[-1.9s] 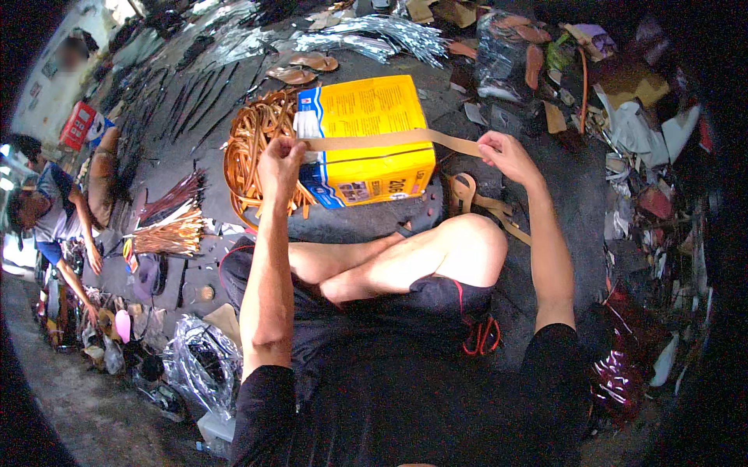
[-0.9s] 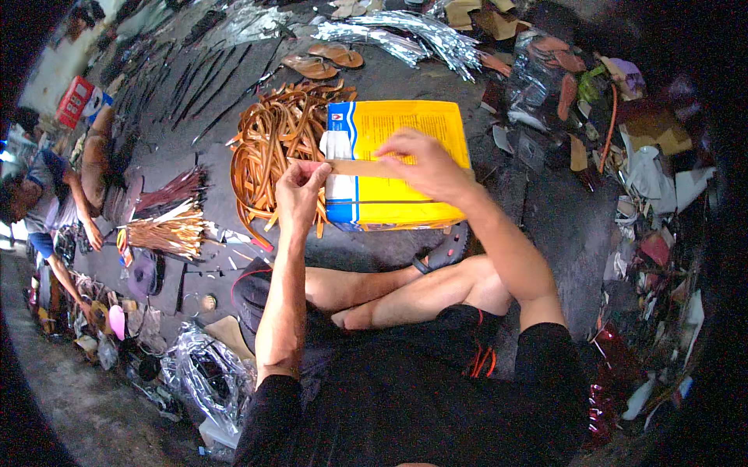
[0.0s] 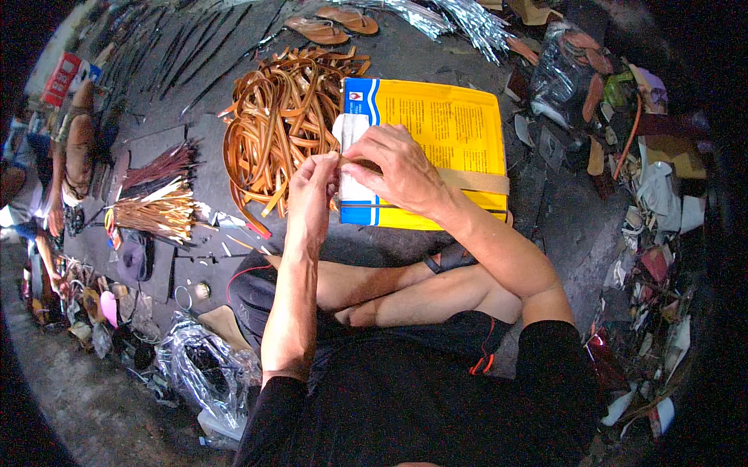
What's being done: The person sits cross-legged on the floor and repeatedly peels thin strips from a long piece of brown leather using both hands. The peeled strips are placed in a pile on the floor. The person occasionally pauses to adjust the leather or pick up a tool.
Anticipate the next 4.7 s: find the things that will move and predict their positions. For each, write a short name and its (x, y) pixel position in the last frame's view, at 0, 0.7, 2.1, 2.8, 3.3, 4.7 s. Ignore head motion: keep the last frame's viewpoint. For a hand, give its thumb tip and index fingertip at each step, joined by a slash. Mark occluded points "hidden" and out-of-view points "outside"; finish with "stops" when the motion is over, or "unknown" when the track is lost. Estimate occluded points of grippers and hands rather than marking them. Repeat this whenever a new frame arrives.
tan leather strip: (421, 176) (410, 171) (369, 161) (343, 161) (338, 165) (263, 139)
left hand: (329, 154)/(339, 161) (324, 159)/(330, 163) (283, 158)/(288, 164) (299, 162)/(303, 169) (326, 160)/(331, 169) (226, 79)/(239, 59)
right hand: (354, 170)/(358, 160) (361, 169)/(359, 158) (355, 166)/(354, 158) (362, 169)/(359, 160) (369, 172)/(369, 162) (505, 163)/(506, 143)

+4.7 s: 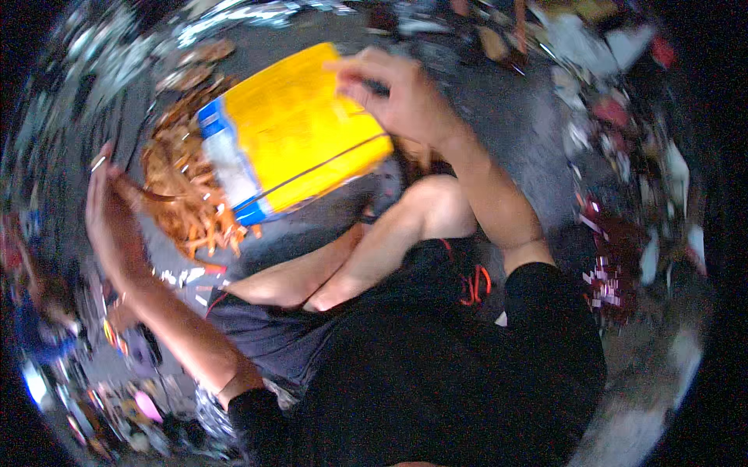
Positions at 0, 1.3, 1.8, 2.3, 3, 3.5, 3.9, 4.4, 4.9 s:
tan leather strip: hidden (358, 162) (315, 136) (293, 144) (289, 144) (286, 147) (283, 150) (270, 151) (262, 158)
left hand: (108, 170)/(111, 150) (278, 230)/(278, 206) (219, 183)/(219, 179) (222, 176)/(225, 179) (216, 172)/(226, 176) (219, 177)/(228, 176) (217, 187)/(224, 187) (202, 192)/(217, 185) (211, 190)/(217, 195)
right hand: (343, 90)/(337, 73) (421, 126)/(424, 120) (404, 81)/(409, 75) (237, 162)/(231, 157) (235, 178)/(233, 167) (238, 173)/(230, 165) (242, 171)/(233, 164) (237, 172)/(230, 164) (239, 174)/(236, 167)

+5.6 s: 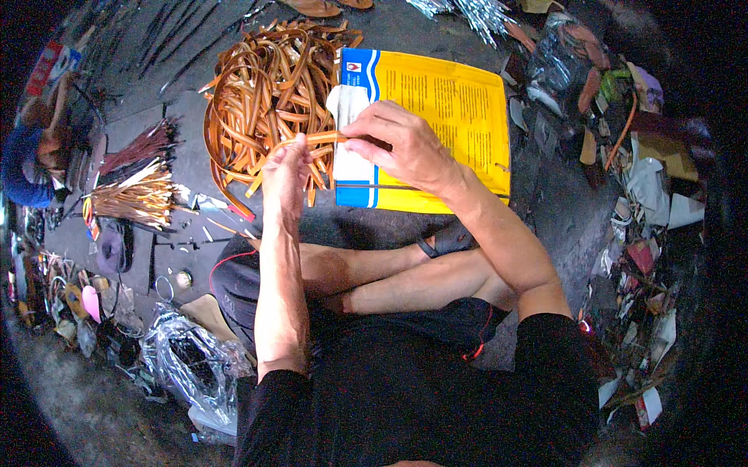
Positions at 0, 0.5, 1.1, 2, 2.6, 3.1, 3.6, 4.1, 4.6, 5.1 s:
tan leather strip: (345, 137) (332, 138) (317, 139) (245, 129) hidden hidden hidden hidden hidden hidden
tan leather strip: (521, 234) (521, 234) (521, 234) (521, 234) (500, 223) (526, 262) (452, 164) (426, 150) (422, 154) (421, 151)
left hand: (294, 136)/(301, 147) (313, 134)/(319, 142) (290, 139)/(294, 147) (206, 101)/(223, 89) (227, 135)/(214, 113) (508, 266)/(492, 256) (344, 153)/(338, 157) (328, 134)/(326, 135) (331, 125)/(331, 137) (329, 130)/(334, 135)
right hand: (353, 147)/(352, 136) (358, 149)/(355, 137) (357, 142)/(358, 134) (381, 191)/(377, 159) (510, 225)/(515, 224) (552, 266)/(548, 253) (542, 188)/(545, 184) (358, 133)/(356, 122) (355, 145)/(354, 137) (351, 143)/(354, 133)

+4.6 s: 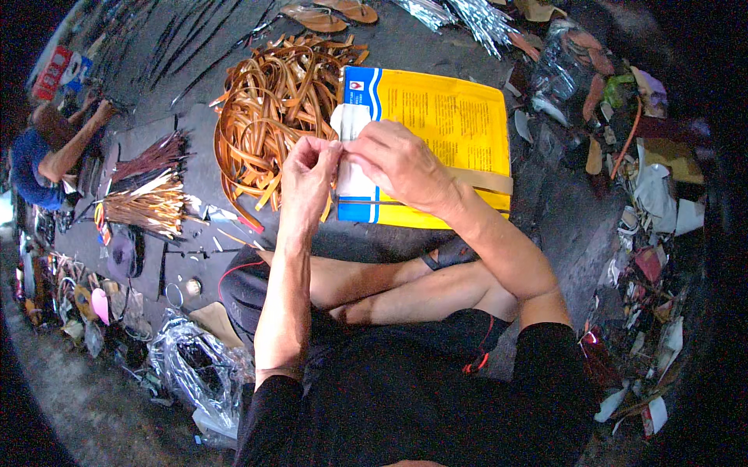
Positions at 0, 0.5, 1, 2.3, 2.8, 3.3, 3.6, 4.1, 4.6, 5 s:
tan leather strip: (423, 170) (420, 167) (403, 164) (385, 158) (369, 155) (348, 154) (331, 155) (322, 157) (307, 157) (296, 158)
left hand: (335, 142)/(335, 154) (334, 147)/(338, 152) (315, 150)/(321, 154) (319, 153)/(323, 157) (281, 150)/(292, 156) (314, 151)/(320, 159) (282, 149)/(298, 152) (309, 155)/(314, 163) (293, 155)/(297, 164) (284, 156)/(288, 167)

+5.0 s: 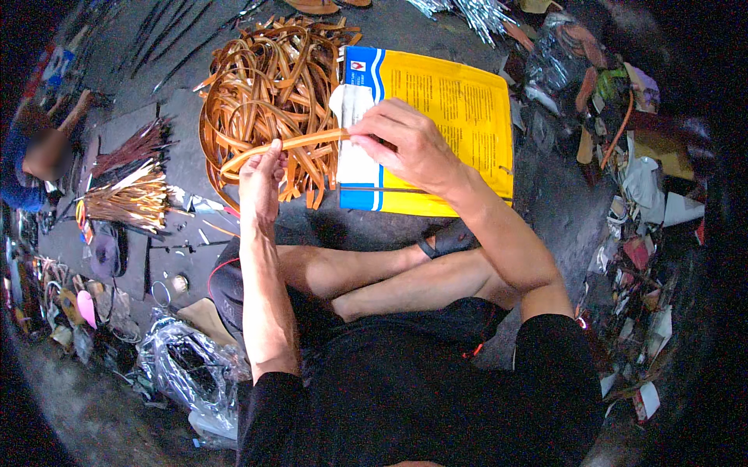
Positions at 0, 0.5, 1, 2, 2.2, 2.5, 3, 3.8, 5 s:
tan leather strip: hidden hidden (499, 220) (543, 206) (548, 182) (481, 163) (422, 149) (423, 153) (390, 141)
left hand: (275, 141)/(279, 152) (245, 144)/(254, 148) (202, 127)/(210, 112) (578, 260)/(574, 238) (503, 255)/(484, 252) (340, 198)/(333, 204) (329, 143)/(327, 142) (332, 129)/(334, 142) (267, 143)/(293, 143)
right hand: (361, 141)/(361, 134) (364, 159)/(357, 142) (540, 185)/(537, 179) (604, 234)/(612, 207) (644, 189)/(645, 170) (596, 172)/(596, 161) (497, 148)/(500, 136) (359, 154)/(356, 143) (354, 148)/(355, 137)

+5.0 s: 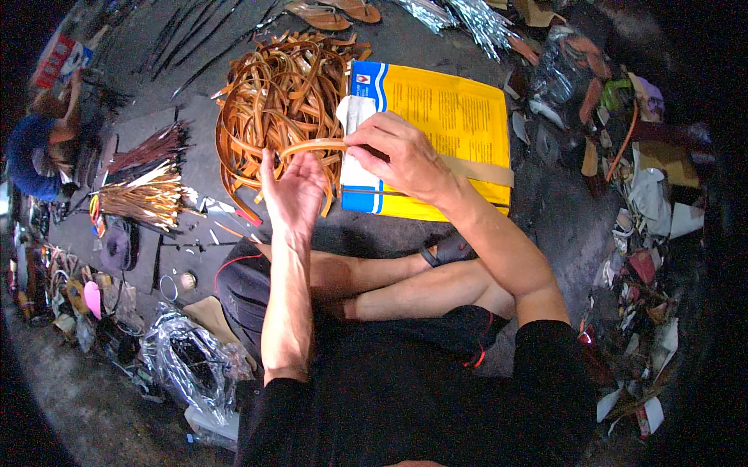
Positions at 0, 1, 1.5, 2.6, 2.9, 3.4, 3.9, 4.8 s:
tan leather strip: (392, 151) (373, 152) (350, 148) (329, 148) (320, 149) (308, 151) (282, 158) (275, 156)
left hand: (276, 150)/(300, 151) (329, 145)/(334, 153) (290, 143)/(315, 147) (287, 145)/(305, 152) (325, 147)/(331, 153) (309, 150)/(310, 155) (305, 151)/(308, 159) (369, 153)/(350, 130)
right hand: (355, 155)/(356, 145) (357, 159)/(359, 150) (360, 156)/(358, 147) (355, 161)/(359, 152) (364, 160)/(370, 152) (365, 158)/(367, 149) (375, 156)/(368, 145) (511, 170)/(505, 152)

